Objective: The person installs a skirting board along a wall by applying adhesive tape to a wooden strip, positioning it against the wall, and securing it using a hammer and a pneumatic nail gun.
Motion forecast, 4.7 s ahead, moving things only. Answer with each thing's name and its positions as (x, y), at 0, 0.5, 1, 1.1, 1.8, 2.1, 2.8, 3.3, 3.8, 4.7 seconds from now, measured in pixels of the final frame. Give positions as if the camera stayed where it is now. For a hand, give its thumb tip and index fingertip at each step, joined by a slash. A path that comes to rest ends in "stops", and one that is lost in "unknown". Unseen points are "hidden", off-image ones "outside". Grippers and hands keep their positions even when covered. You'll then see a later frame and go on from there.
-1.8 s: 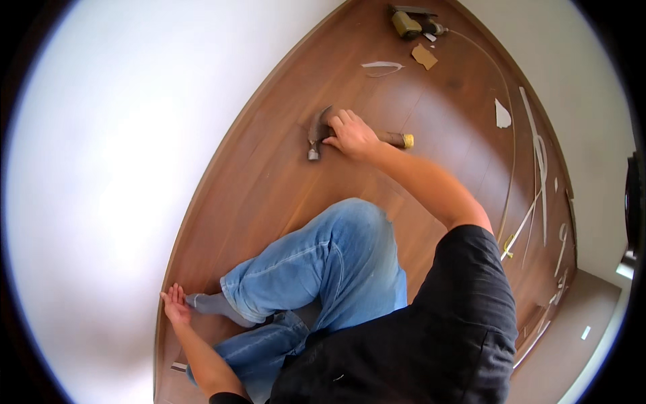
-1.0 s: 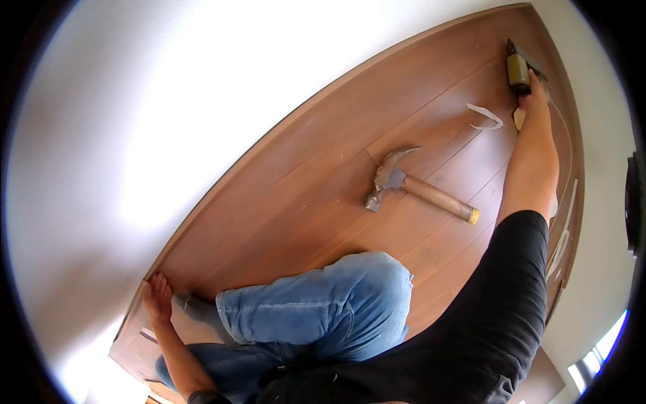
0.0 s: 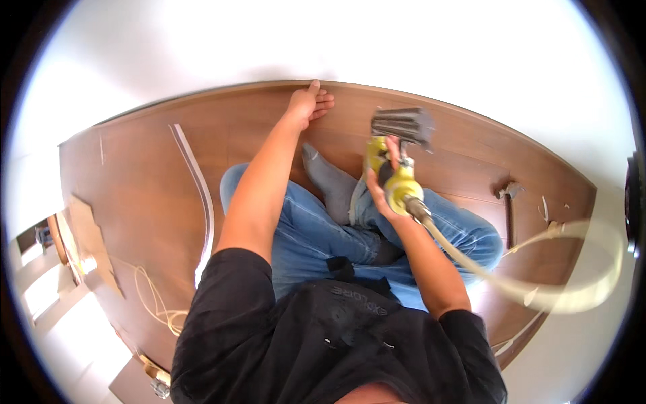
yellow-green pneumatic nail gun: (396, 157) (328, 129) (317, 114) (317, 115) (317, 110) (316, 113) (319, 114) (350, 124) (543, 210) (504, 161)
left hand: (316, 82)/(325, 93) (331, 85)/(343, 100) (320, 82)/(330, 95) (321, 83)/(331, 96) (316, 91)/(324, 90) (317, 87)/(329, 94) (319, 84)/(331, 98) (303, 78)/(312, 83) (374, 100)/(373, 102) (472, 127)/(462, 126)
right hand: (371, 171)/(387, 141) (327, 149)/(329, 131) (308, 148)/(317, 117) (308, 149)/(317, 118) (304, 144)/(316, 113) (306, 146)/(315, 114) (305, 146)/(315, 119) (321, 153)/(337, 120) (508, 200)/(530, 191) (471, 171)/(484, 154)

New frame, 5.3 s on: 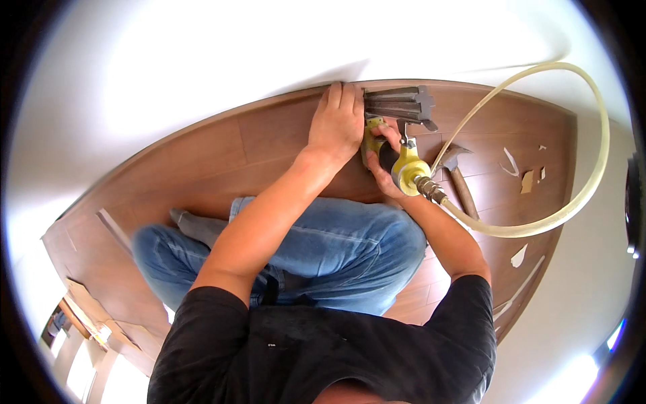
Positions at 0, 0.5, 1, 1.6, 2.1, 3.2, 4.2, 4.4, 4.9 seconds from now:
yellow-green pneumatic nail gun: (397, 133) (395, 134) (397, 132) (399, 139) (299, 265) (249, 180) (259, 184) stops
left hand: (355, 113)/(357, 91) (353, 113)/(357, 87) (352, 113)/(359, 86) (349, 118)/(356, 89) (124, 231)/(112, 217) (215, 328)/(204, 328) (236, 326)/(222, 327) (229, 324)/(218, 324) (212, 365)/(214, 360)
right hand: (370, 153)/(376, 128) (370, 150)/(384, 120) (371, 152)/(377, 128) (373, 152)/(385, 121) (363, 220)/(345, 195) (319, 151)/(297, 130) (221, 103)/(211, 99) (165, 116)/(147, 107) (333, 203)/(343, 183)

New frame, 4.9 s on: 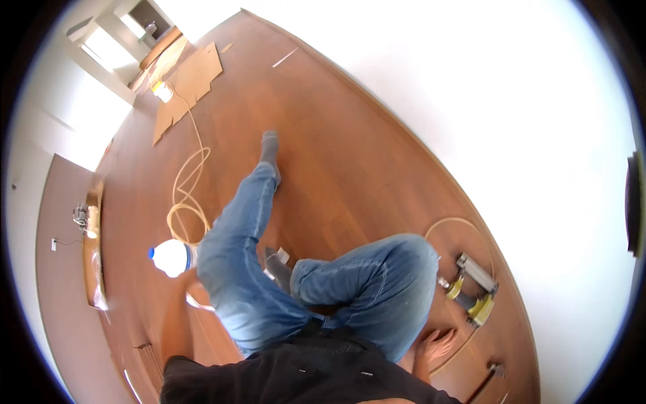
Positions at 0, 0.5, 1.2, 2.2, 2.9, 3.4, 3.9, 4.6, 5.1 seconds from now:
long wooden skirting strip: (328, 64) (328, 64) (328, 64) (357, 103) (355, 103) (355, 101) (356, 101) (353, 100) (343, 81)
left hand: (212, 266)/(215, 266) (333, 78)/(332, 79) (322, 85)/(328, 83) (352, 92)/(357, 90) (350, 89)/(354, 86) (350, 88)/(354, 86) (350, 88)/(353, 86) (334, 73)/(334, 73) (335, 72)/(330, 73)
right hand: (439, 329)/(455, 327) (434, 325)/(449, 327) (452, 302)/(448, 310) (441, 178)/(433, 188) (435, 166)/(424, 168) (436, 164)/(425, 167) (435, 165)/(424, 167) (431, 168)/(430, 175) (448, 181)/(447, 188)

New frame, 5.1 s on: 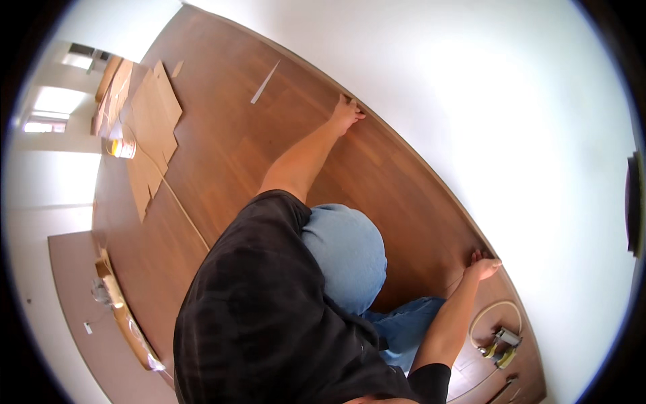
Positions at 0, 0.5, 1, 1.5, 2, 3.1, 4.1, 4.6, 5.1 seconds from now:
long wooden skirting strip: (365, 109) (364, 108) (394, 138) (403, 120) (338, 82) (324, 72) (328, 77) (356, 115) (369, 117)
left hand: (354, 99)/(343, 95) (354, 96)/(342, 94) (347, 96)/(345, 95) (339, 120)/(339, 118) (314, 108)/(315, 107) (280, 41)/(273, 43) (286, 41)/(281, 41) (326, 89)/(326, 80) (361, 111)/(368, 111)
right hand: (500, 259)/(495, 256) (499, 261)/(494, 259) (496, 256)/(488, 253) (499, 251)/(489, 245) (413, 184)/(424, 171) (395, 155)/(410, 138) (400, 165)/(406, 154) (384, 161)/(388, 148) (447, 230)/(453, 225)

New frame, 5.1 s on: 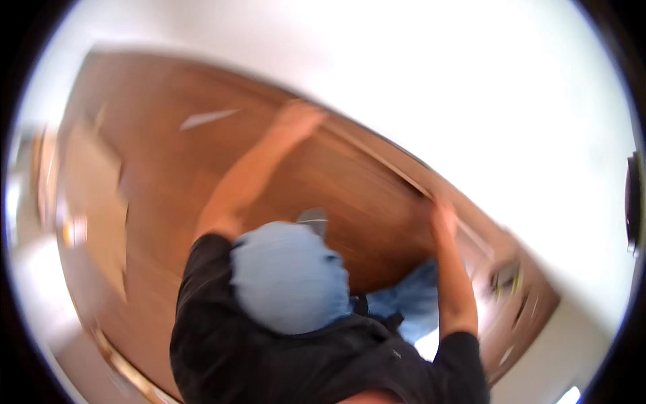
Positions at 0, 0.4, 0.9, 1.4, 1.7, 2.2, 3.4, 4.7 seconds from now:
long wooden skirting strip: (328, 123) (337, 127) (346, 124) (345, 123) (348, 129) (381, 160) (393, 167) (395, 162)
left hand: (321, 121)/(327, 118) (326, 127)/(326, 129) (328, 122)/(326, 125) (328, 123)/(326, 124) (355, 139)/(352, 141) (365, 154)/(367, 149) (352, 148)/(356, 140) (356, 143)/(358, 133)
right hand: (434, 205)/(436, 197) (445, 203)/(449, 196) (445, 204)/(449, 197) (446, 208)/(451, 202) (443, 207)/(446, 202) (481, 236)/(476, 240) (485, 221)/(479, 224) (487, 220)/(480, 222)

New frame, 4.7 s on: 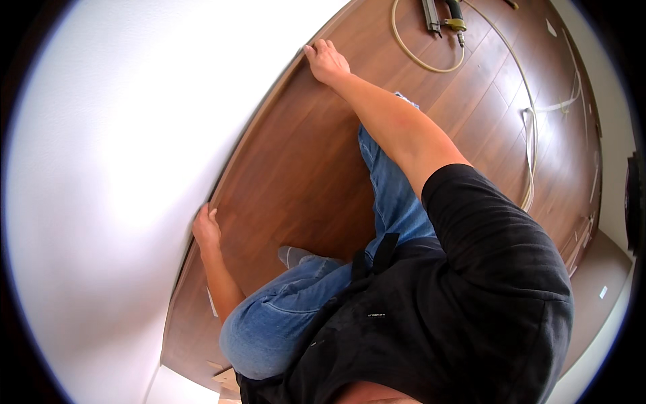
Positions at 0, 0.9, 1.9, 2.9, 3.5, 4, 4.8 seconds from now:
long wooden skirting strip: (219, 188) (219, 188) (220, 188) (218, 186) (207, 193) (198, 253) (198, 253)
left hand: (213, 209)/(206, 204) (212, 211)/(207, 206) (212, 211)/(207, 206) (191, 241)/(199, 237) (194, 234)/(195, 231) (166, 370)/(154, 356) outside
right hand: (307, 47)/(316, 51) (306, 48)/(316, 51) (306, 48)/(316, 52) (307, 46)/(318, 49) (297, 55)/(310, 53) (296, 93)/(301, 84) (325, 99)/(325, 87)

